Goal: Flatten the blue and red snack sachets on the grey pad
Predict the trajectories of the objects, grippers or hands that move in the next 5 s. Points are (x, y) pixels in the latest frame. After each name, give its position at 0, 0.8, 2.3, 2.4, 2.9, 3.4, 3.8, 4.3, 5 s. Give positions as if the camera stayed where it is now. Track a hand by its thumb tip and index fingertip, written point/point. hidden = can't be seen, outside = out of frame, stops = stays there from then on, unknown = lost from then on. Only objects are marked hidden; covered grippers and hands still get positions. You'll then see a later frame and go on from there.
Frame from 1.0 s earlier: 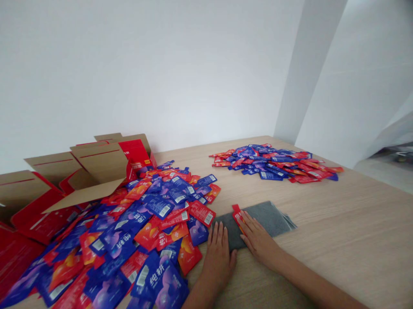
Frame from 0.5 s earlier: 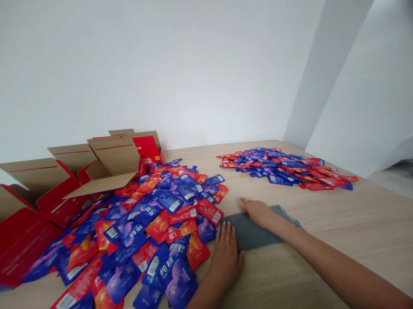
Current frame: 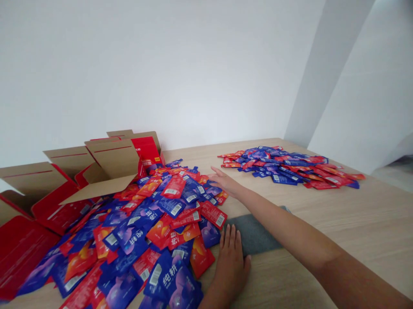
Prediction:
blue snack sachet: hidden (256, 187) (244, 221) (248, 220) (265, 229) (247, 225) (245, 220) (266, 217) (247, 232)
right hand: (210, 177)/(211, 168) (256, 197)/(252, 188) (246, 236)/(236, 221) (250, 234)/(241, 220) (268, 222)/(257, 209) (250, 233)/(241, 219) (246, 226)/(242, 213) (268, 224)/(263, 212) (249, 242)/(241, 225)

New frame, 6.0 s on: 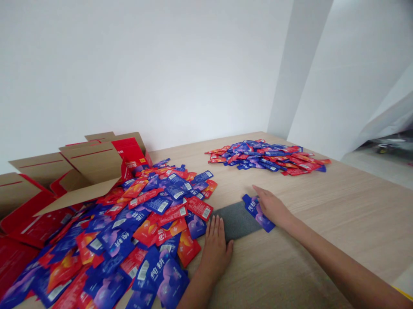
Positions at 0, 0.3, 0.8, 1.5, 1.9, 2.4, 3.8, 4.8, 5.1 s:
blue snack sachet: (258, 213) (249, 205) hidden hidden hidden hidden hidden hidden hidden
red snack sachet: hidden hidden hidden hidden (244, 150) (244, 226) (259, 213) (243, 216) (242, 211)
right hand: (259, 200)/(251, 187) (249, 213)/(245, 201) (244, 193)/(240, 189) (236, 163)/(232, 161) (243, 150)/(241, 149) (239, 211)/(231, 206) (255, 210)/(255, 195) (246, 216)/(240, 204) (246, 218)/(239, 207)

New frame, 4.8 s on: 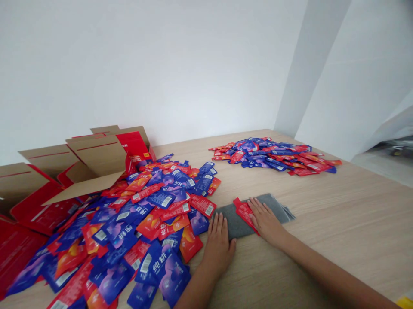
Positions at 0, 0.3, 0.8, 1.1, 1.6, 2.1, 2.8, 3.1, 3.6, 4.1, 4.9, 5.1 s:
red snack sachet: (246, 215) (245, 209) (254, 200) (242, 209) (240, 210) (258, 211) (240, 192) (203, 187) (202, 209) stops
blue snack sachet: hidden hidden hidden hidden hidden hidden hidden hidden (246, 162) (246, 165) (230, 209) (249, 204)
right hand: (250, 215)/(244, 203) (249, 217)/(242, 206) (259, 213)/(245, 201) (239, 228)/(235, 211) (242, 231)/(233, 216) (265, 213)/(259, 198) (243, 193)/(237, 184) (208, 180)/(204, 171) (251, 162)/(248, 154) (248, 161)/(243, 160) (229, 222)/(225, 210) (247, 215)/(241, 204)

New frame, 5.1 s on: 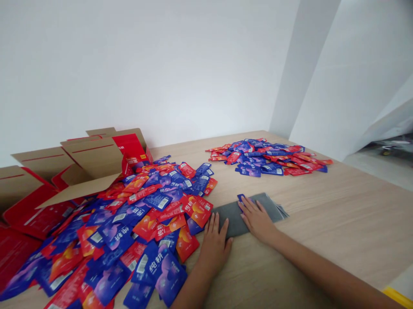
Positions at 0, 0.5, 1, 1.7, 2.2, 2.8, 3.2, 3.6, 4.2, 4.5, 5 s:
blue snack sachet: (243, 203) (246, 209) (232, 209) (234, 214) (232, 213) (250, 208) (240, 197) (226, 196) (214, 195) stops
blue snack sachet: (249, 171) (249, 171) (249, 171) (249, 171) (249, 171) (249, 171) (249, 171) (249, 171) (242, 169) (243, 171) (233, 211)
right hand: (241, 214)/(236, 203) (247, 206)/(238, 200) (236, 218)/(230, 205) (237, 230)/(230, 215) (230, 229)/(228, 210) (254, 218)/(250, 204) (243, 205)/(239, 195) (228, 187)/(223, 181) (246, 175)/(247, 170) (247, 177)/(245, 170) (236, 221)/(229, 207)

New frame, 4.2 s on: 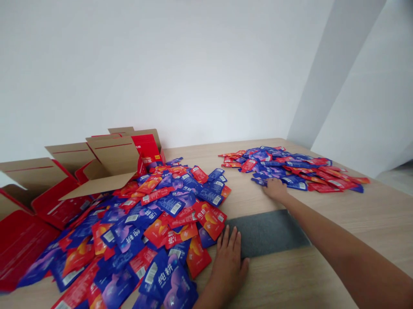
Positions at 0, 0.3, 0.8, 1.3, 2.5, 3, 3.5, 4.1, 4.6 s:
blue snack sachet: (261, 179) (262, 182) (252, 227) (254, 224) (245, 224) (276, 221) (275, 220) (256, 226) (273, 226)
right hand: (265, 187)/(266, 181) (267, 189)/(264, 180) (254, 239)/(246, 221) (252, 239)/(253, 219) (246, 240)/(241, 222) (267, 239)/(267, 223) (264, 233)/(264, 218) (252, 249)/(243, 228) (278, 239)/(275, 221)

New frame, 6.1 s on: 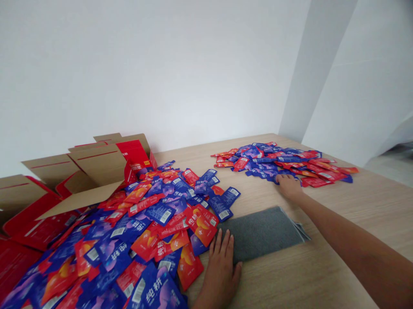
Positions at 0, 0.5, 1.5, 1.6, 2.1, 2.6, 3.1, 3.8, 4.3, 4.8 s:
blue snack sachet: (279, 179) (274, 195) (241, 223) (253, 219) (262, 231) (243, 223) (258, 221) (243, 218) (246, 228) (230, 208)
right hand: (281, 182)/(276, 181) (280, 193)/(275, 193) (244, 238)/(237, 222) (254, 235)/(248, 218) (261, 235)/(250, 221) (241, 238)/(235, 223) (257, 238)/(248, 223) (245, 233)/(237, 220) (257, 250)/(242, 231) (228, 198)/(219, 186)

